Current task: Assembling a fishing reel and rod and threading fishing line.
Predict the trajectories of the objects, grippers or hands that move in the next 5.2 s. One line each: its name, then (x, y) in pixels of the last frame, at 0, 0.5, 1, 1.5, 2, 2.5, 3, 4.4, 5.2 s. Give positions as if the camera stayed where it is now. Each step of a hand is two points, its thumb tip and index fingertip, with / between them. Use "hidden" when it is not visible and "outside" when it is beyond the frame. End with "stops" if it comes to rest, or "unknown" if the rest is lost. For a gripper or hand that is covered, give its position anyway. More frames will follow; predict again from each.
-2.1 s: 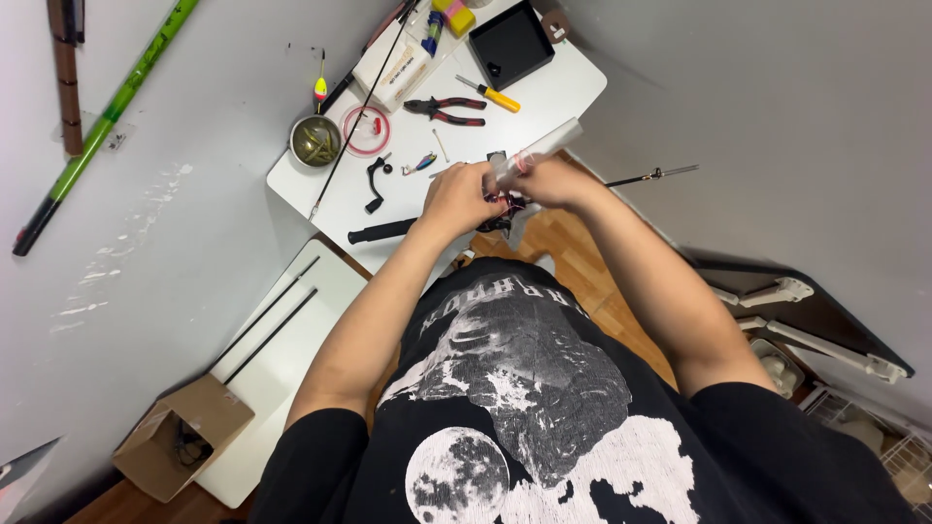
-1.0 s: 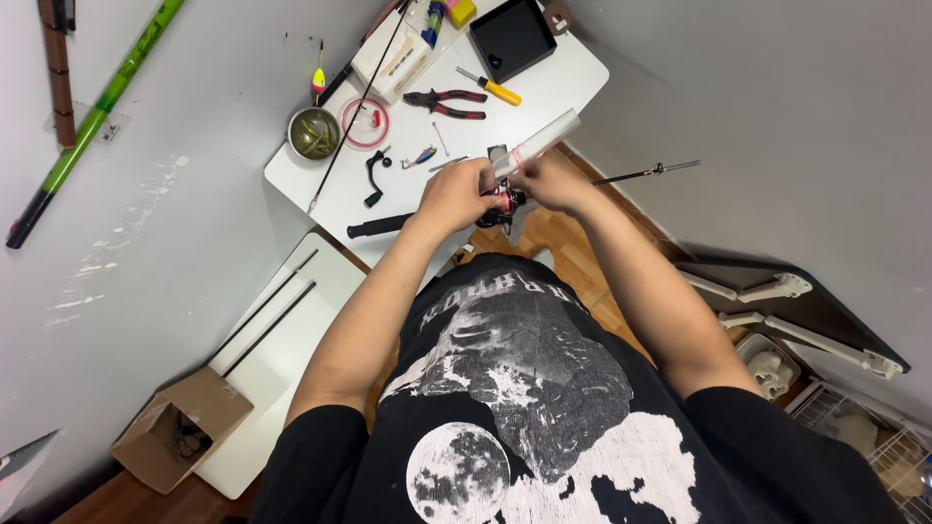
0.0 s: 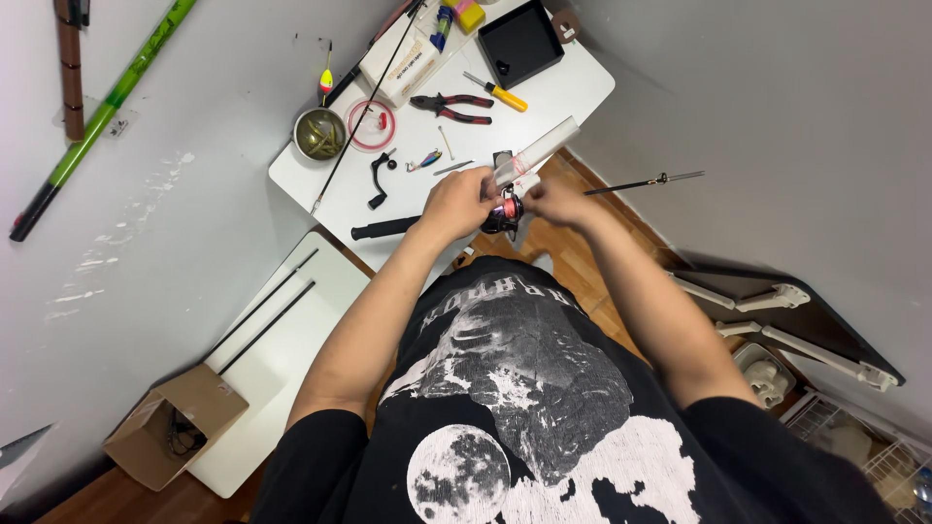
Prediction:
clear plastic tube wound with pink fishing line: (533, 153) (531, 152) (533, 153) (496, 120) (482, 97) (508, 138) (517, 159) (520, 168) (520, 169)
left hand: (499, 203)/(488, 198) (502, 203)/(486, 197) (503, 203)/(489, 197) (490, 180)/(469, 184) (489, 181)/(471, 188) (502, 219)/(495, 208) (512, 207)/(464, 216) (511, 205)/(474, 211) (512, 219)/(476, 211)
right hand: (518, 201)/(522, 207) (525, 172)/(528, 183) (545, 178)/(545, 190) (563, 228)/(557, 237) (575, 222)/(569, 228) (530, 233)/(529, 247) (513, 223)/(519, 236) (523, 237)/(520, 250) (511, 171)/(511, 182)

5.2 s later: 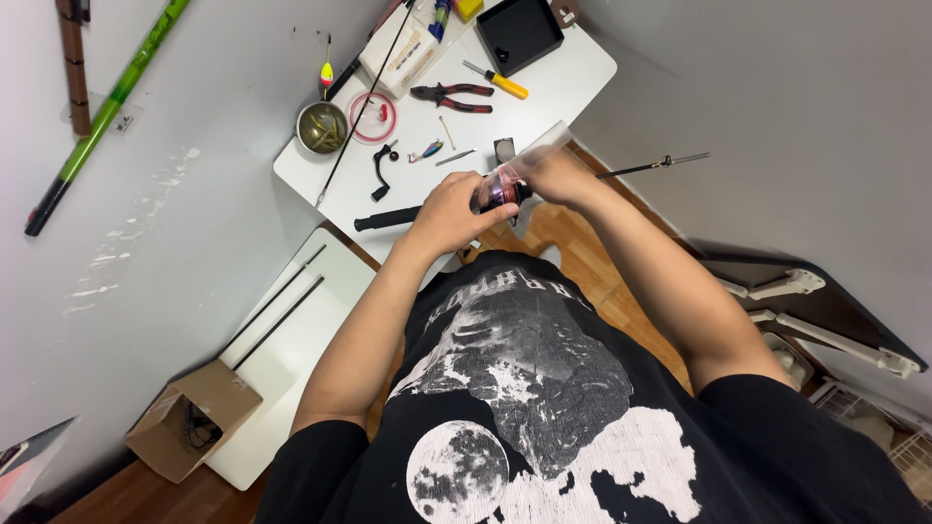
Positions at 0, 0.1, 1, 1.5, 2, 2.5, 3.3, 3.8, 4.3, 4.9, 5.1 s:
clear plastic tube wound with pink fishing line: (521, 163) (520, 162) (527, 175) (524, 167) (527, 166) (527, 171) (531, 179) (535, 189) (536, 194) (520, 161) (527, 164)
left hand: (514, 214)/(478, 206) (514, 211)/(484, 195) (495, 211)/(476, 201) (496, 210)/(475, 204) (498, 210)/(477, 204) (499, 213)/(476, 208) (500, 214)/(477, 205) (500, 219)/(477, 208) (501, 221)/(483, 208) (493, 202)/(476, 197) (498, 203)/(481, 196)
right hand: (514, 165)/(514, 176) (510, 174)/(513, 184) (523, 195)/(523, 206) (514, 166)/(516, 172) (527, 226)/(526, 236) (521, 186)/(523, 195) (525, 209)/(525, 222) (519, 205)/(518, 209) (518, 170)/(517, 179) (517, 194)/(516, 201) (522, 206)/(520, 215)

